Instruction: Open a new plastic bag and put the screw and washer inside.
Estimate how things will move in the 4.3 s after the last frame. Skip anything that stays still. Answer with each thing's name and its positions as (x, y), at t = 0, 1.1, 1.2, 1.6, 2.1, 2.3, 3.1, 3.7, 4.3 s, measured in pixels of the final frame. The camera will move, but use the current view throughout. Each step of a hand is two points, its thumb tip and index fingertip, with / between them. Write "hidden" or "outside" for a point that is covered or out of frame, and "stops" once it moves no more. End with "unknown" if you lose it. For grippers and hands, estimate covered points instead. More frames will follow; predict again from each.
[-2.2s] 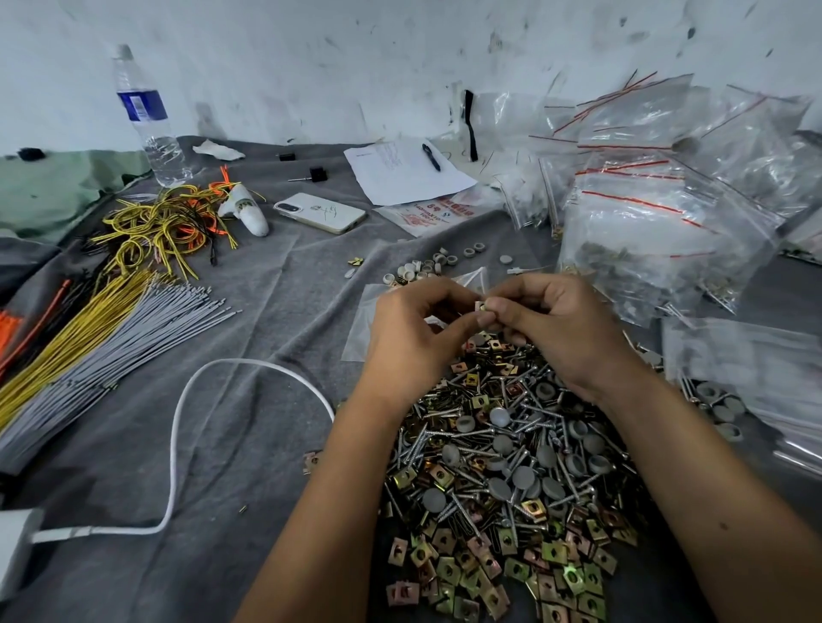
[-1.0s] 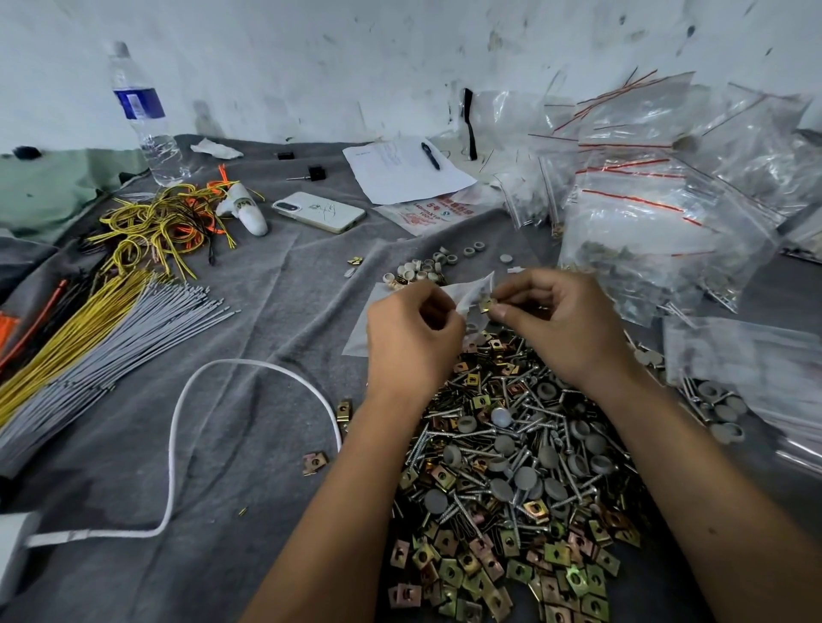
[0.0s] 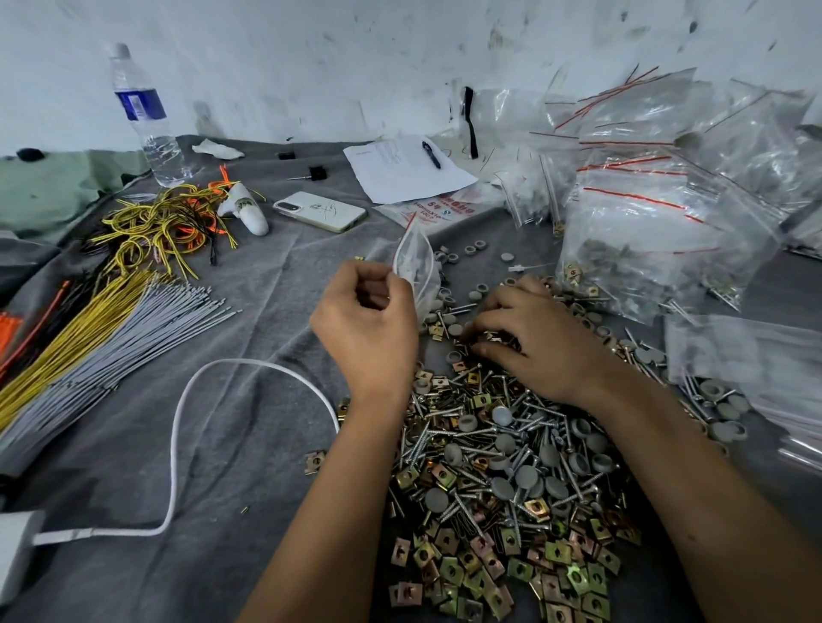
clear zip bag with red strip: (417, 265) (397, 261) (398, 263) (399, 264) (421, 273) (424, 275) (464, 298) (467, 299) (381, 315)
left hand: (388, 280)/(396, 278) (369, 277)/(373, 277) (368, 276)/(372, 276) (370, 278)/(375, 278) (393, 284)/(401, 284) (395, 287)/(401, 284) (451, 304)/(458, 306) (452, 305)/(461, 306) (478, 310)/(475, 315)
right hand: (470, 346)/(460, 325) (449, 352)/(445, 346) (443, 370)/(461, 358) (445, 386)/(445, 364) (466, 361)/(462, 361) (466, 378)/(477, 370) (492, 310)/(478, 286) (483, 315)/(491, 302) (493, 304)/(491, 301)

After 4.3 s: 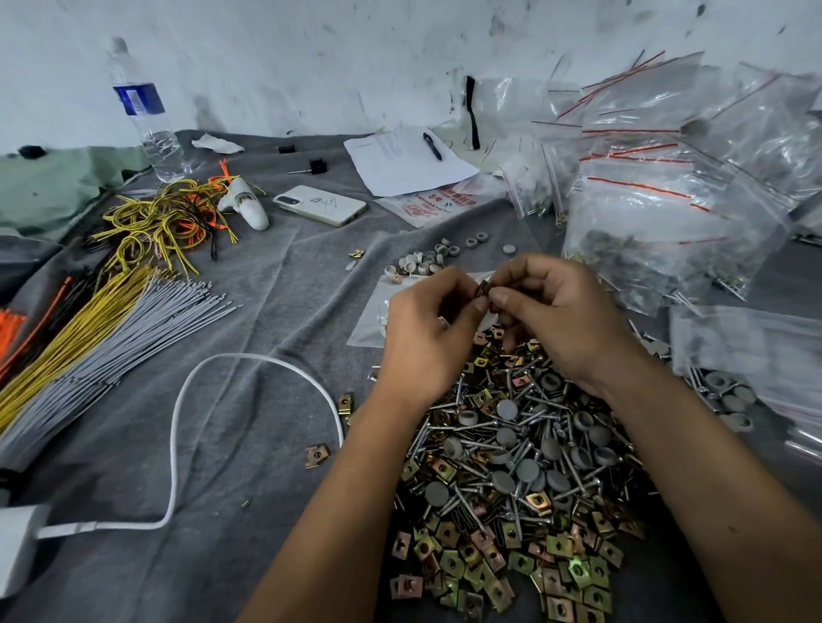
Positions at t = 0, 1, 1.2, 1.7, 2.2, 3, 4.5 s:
small brass clip nut: (485, 290) (488, 317) (490, 313) (497, 327) (503, 328) (514, 329) hidden
left hand: (479, 303)/(476, 308) (474, 325)/(485, 311) (483, 325)/(488, 310) (497, 340)/(497, 324) (494, 337)/(496, 323) (505, 335)/(500, 333) (512, 303)/(509, 307)
right hand: (494, 296)/(492, 294) (492, 320)/(496, 338) (494, 317)/(492, 335) (504, 332)/(493, 352) (507, 332)/(502, 352) (514, 332)/(507, 348) (496, 275)/(501, 309)

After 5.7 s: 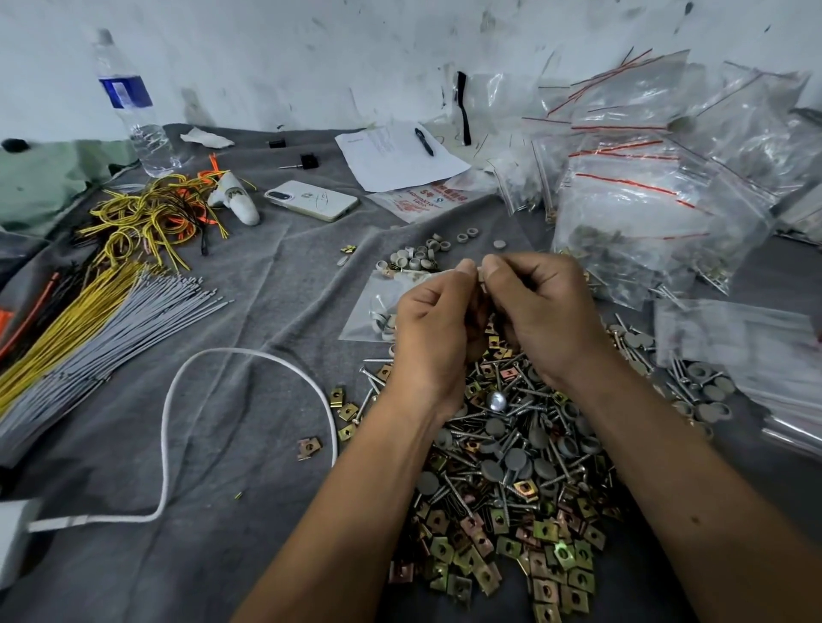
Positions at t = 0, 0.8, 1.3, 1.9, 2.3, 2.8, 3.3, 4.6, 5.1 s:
clear zip bag with red strip: (380, 306) (380, 306) (456, 297) (357, 309) (432, 293) (440, 284) (407, 264) (416, 279) (449, 276)
small brass clip nut: (480, 274) (507, 262) hidden hidden hidden hidden hidden hidden hidden
left hand: (466, 268)/(470, 312) (403, 257)/(423, 286) (453, 283)/(428, 268) (448, 302)/(432, 302) (451, 299)/(430, 307) (411, 275)/(413, 283) (381, 265)/(383, 271) (399, 255)/(408, 253) (395, 244)/(404, 250)
right hand: (482, 256)/(481, 299) (514, 261)/(512, 297) (489, 280)/(493, 267) (486, 296)/(489, 277) (471, 298)/(472, 290) (477, 280)/(483, 265) (454, 354)/(445, 346) (454, 325)/(457, 235) (484, 277)/(475, 280)

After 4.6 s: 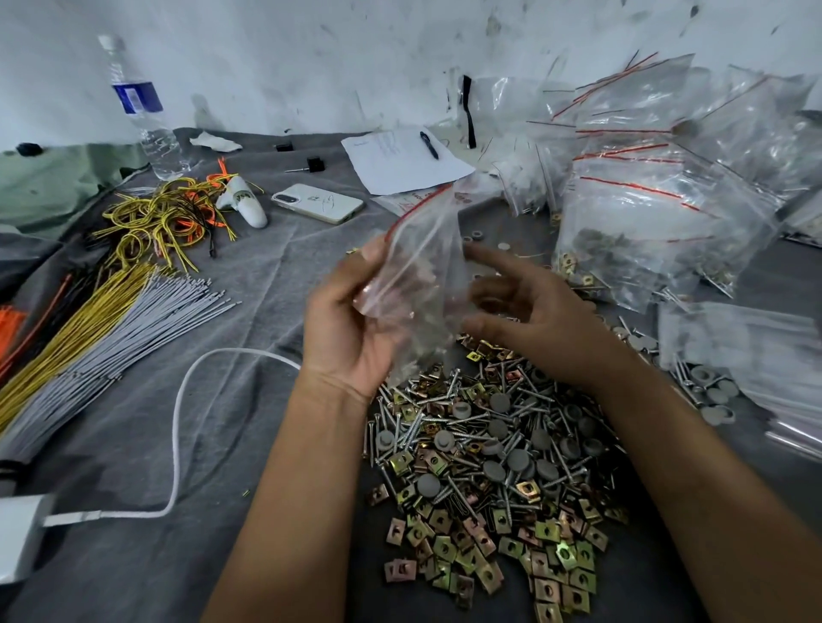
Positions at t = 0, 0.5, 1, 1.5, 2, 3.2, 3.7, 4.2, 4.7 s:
clear zip bag with red strip: (421, 280) (454, 277) (473, 272) (496, 296) (491, 328) (486, 345) (482, 347) stops
left hand: (404, 256)/(414, 255) (400, 246)/(410, 253) (423, 265)/(439, 268) (422, 257)/(435, 259) (468, 301)/(481, 299) (475, 298)/(465, 295) (476, 306)/(466, 312) (467, 302)/(470, 303) (467, 303)/(469, 300)
right hand: (459, 326)/(462, 237) (489, 279)/(480, 282) (514, 249)/(503, 257) (545, 223)/(548, 210) (503, 267)/(509, 238) (487, 289)/(482, 280) (485, 296)/(477, 291) (494, 288)/(488, 285) (494, 292)/(488, 279)

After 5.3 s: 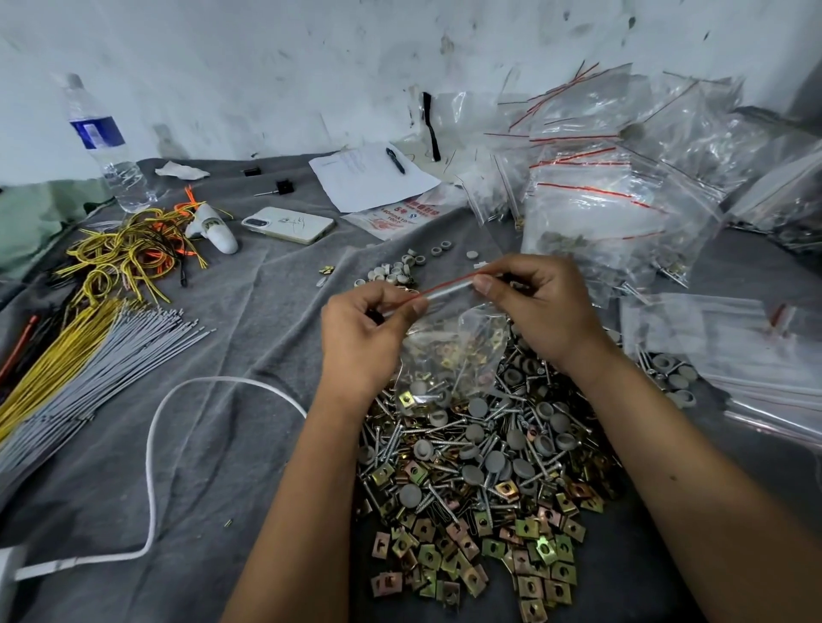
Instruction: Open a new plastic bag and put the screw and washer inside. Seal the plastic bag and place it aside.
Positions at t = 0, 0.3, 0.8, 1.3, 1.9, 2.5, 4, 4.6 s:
clear zip bag with red strip: (450, 342) (452, 338) (535, 239) (582, 218) stops
clear zip bag with red strip: (697, 334) (697, 334) (717, 333) (738, 331) (711, 243) (376, 256) (451, 279) (445, 282)
left hand: (421, 306)/(420, 307) (416, 298)/(418, 297) (481, 171)/(483, 172) (632, 265)/(614, 228) (629, 232)/(636, 239) (318, 261)/(315, 258) (446, 296)/(453, 307) (443, 296)/(452, 316)
right hand: (475, 282)/(472, 270) (488, 274)/(482, 267) (583, 156)/(575, 169) (665, 306)/(678, 299) (691, 216)/(690, 203) (471, 250)/(483, 251) (464, 283)/(457, 302) (458, 285)/(451, 300)

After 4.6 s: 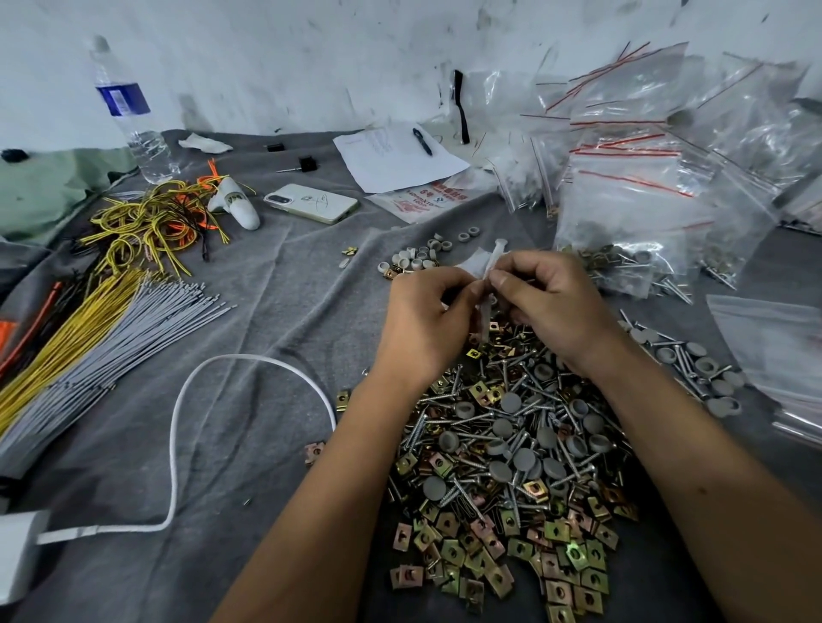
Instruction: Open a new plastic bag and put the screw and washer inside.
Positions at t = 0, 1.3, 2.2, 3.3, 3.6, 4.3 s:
clear zip bag with red strip: (484, 267) (455, 265) (455, 284) (469, 264) (472, 260) (495, 251)
left hand: (474, 283)/(482, 304) (463, 282)/(444, 284) (457, 282)/(438, 282) (481, 295)/(458, 294) (478, 288)/(457, 292) (481, 287)/(468, 281)
right hand: (491, 272)/(483, 288) (476, 287)/(466, 298) (494, 266)/(482, 294) (484, 270)/(478, 284) (485, 269)/(483, 287) (484, 284)/(487, 267)

